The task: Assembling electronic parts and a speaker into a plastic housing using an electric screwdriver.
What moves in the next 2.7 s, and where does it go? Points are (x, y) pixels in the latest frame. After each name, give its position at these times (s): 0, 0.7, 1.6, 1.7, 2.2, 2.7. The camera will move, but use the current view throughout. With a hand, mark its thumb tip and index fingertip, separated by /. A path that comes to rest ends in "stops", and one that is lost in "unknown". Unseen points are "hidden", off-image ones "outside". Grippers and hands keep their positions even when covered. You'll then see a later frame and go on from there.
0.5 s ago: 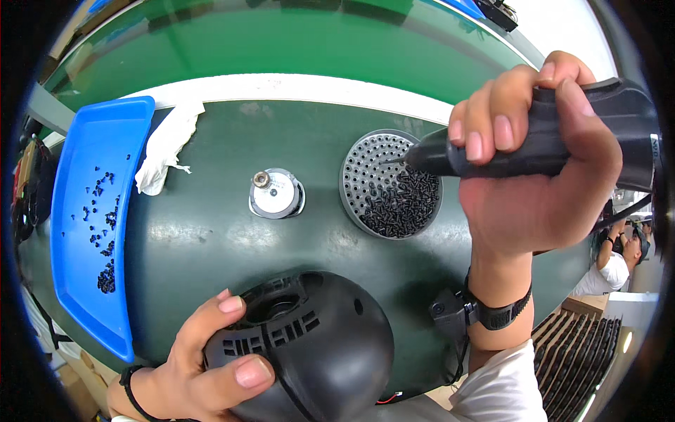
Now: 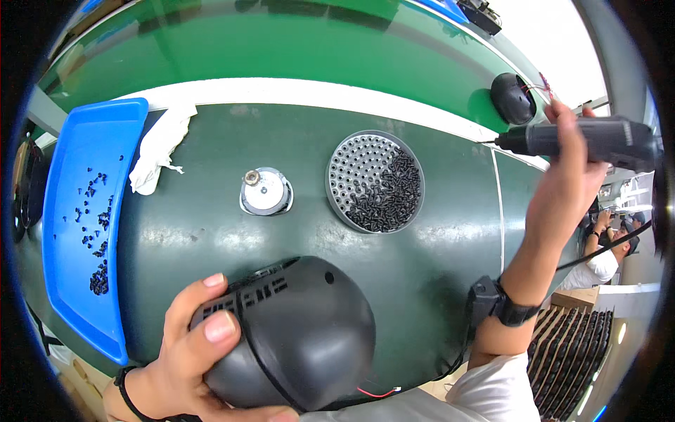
black round plastic housing with red wire: (287, 333) (279, 325) (272, 321) stops
black electric screwdriver: (575, 140) (597, 222) stops
round gray perforated screw tray: (376, 181) (393, 174) (384, 171) stops
left hand: (284, 409)/(254, 336) (265, 366)/(287, 382) (270, 368)/(274, 377) (270, 368)/(276, 379) (270, 368)/(273, 378) (270, 372)/(266, 381)
right hand: (564, 111)/(579, 110) (384, 222)/(421, 128) (409, 192)/(398, 179) (397, 197)/(385, 182) (399, 198)/(388, 182) (402, 206)/(387, 190)

